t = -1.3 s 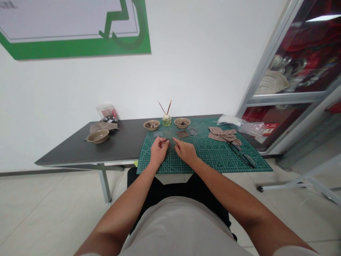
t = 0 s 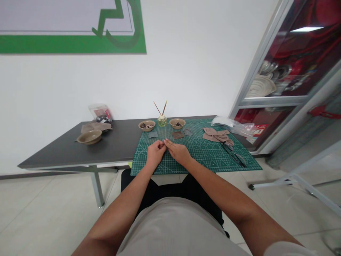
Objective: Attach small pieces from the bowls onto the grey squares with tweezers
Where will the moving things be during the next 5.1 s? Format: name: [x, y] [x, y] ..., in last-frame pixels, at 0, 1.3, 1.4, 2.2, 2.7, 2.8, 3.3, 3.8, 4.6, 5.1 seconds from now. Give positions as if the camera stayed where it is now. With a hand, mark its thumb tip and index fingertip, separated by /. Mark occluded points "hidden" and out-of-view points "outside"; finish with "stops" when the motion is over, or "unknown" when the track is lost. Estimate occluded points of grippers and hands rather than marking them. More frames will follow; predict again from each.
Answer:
left hand: [166, 145]/[165, 148] [165, 144]/[164, 146] [165, 144]/[164, 147] [164, 144]/[163, 146] [165, 143]/[164, 140] stops
right hand: [169, 148]/[164, 141] [168, 146]/[162, 138] [168, 146]/[161, 139] [168, 147]/[161, 140] [173, 141]/[169, 137] [172, 142]/[167, 138] [169, 144]/[165, 141] stops

